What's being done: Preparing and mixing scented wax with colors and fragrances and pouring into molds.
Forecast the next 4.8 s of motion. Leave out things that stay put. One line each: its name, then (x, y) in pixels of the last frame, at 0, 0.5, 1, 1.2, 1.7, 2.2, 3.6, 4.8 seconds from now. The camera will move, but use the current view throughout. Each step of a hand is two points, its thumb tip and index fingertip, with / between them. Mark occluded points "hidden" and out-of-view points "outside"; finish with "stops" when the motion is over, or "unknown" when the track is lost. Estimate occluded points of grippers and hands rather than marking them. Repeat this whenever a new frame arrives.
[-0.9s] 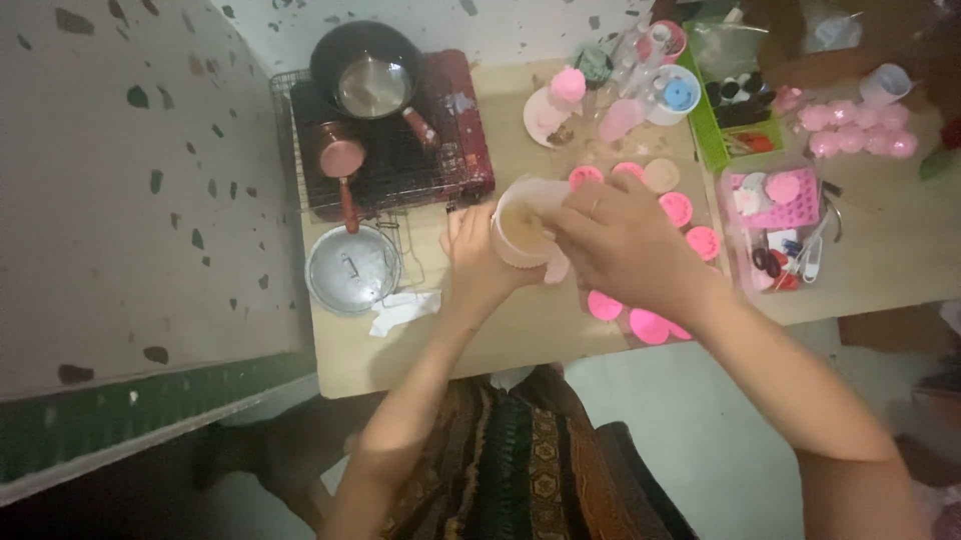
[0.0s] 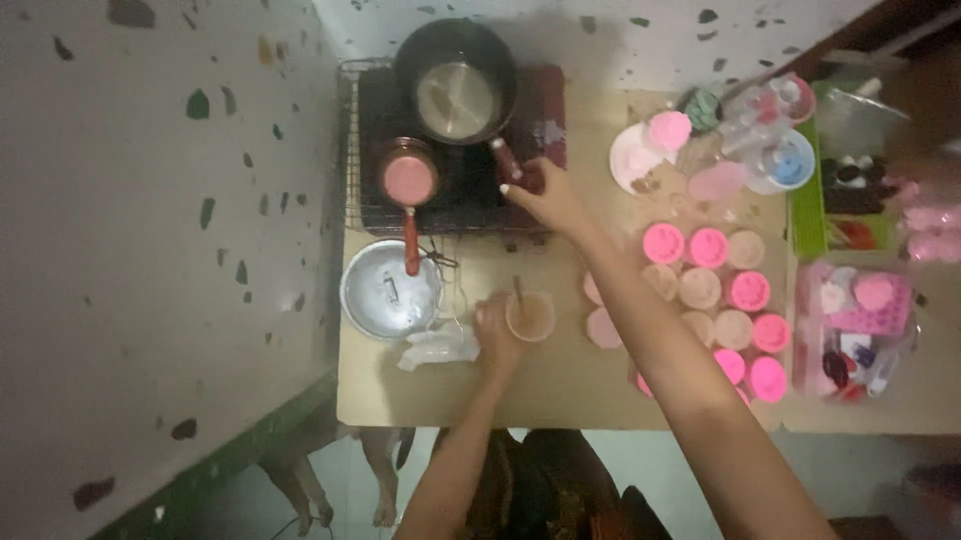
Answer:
translucent plastic measuring cup: (530, 315) (538, 306) (536, 304) (536, 304) (536, 304) (536, 304) (549, 300) (549, 315)
black saucepan with brown handle: (455, 84) (469, 80) (573, 159) (606, 214) (618, 262) (601, 277) (537, 119) (435, 87)
small metal stirring spoon: (520, 294) (520, 294) (520, 294) (523, 301) (530, 318) (525, 307) stops
left hand: (545, 336)/(508, 294) (539, 317)/(517, 284) (526, 304)/(508, 279) (535, 283)/(533, 265) (516, 305)/(504, 295) (480, 357)/(484, 348) (542, 334)/(518, 297) (549, 336)/(528, 291)
right hand: (508, 189)/(526, 171) (504, 171)/(511, 177) (599, 264)/(602, 265) (625, 312)/(629, 312) (629, 344)/(637, 344) (621, 351)/(632, 348) (588, 206)/(590, 208) (554, 202)/(555, 192)

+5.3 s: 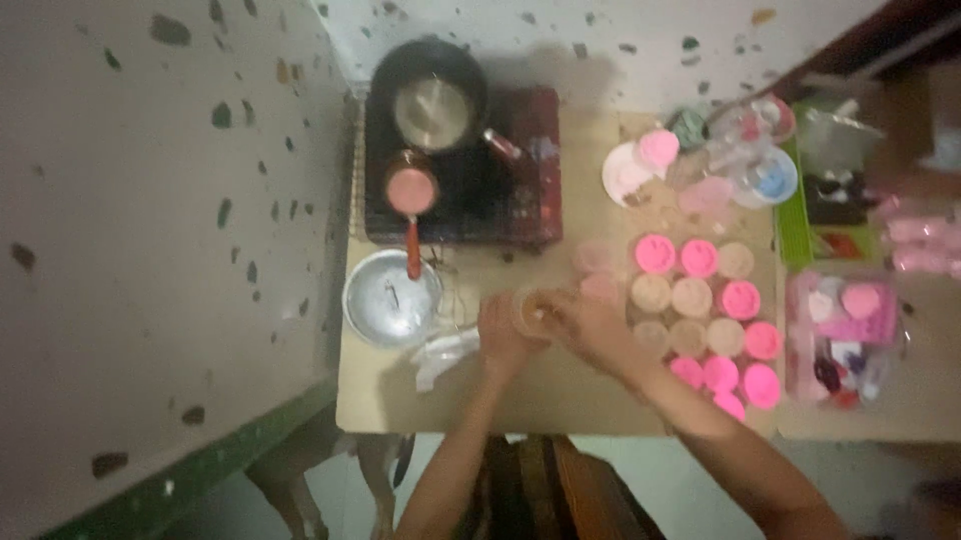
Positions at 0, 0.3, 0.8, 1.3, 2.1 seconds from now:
translucent plastic measuring cup: (536, 312) (559, 309) (604, 333) (628, 350) (634, 361)
small metal stirring spoon: (542, 312) (595, 330) (646, 400) (682, 446) (701, 439)
left hand: (546, 339)/(515, 293) (572, 345)/(545, 296) (628, 390)/(596, 325) (641, 411)/(620, 345) (646, 422)/(624, 350)
right hand: (543, 326)/(539, 304) (619, 349)/(613, 332) (677, 434)/(672, 413) (711, 487)/(707, 468) (728, 498)/(724, 483)

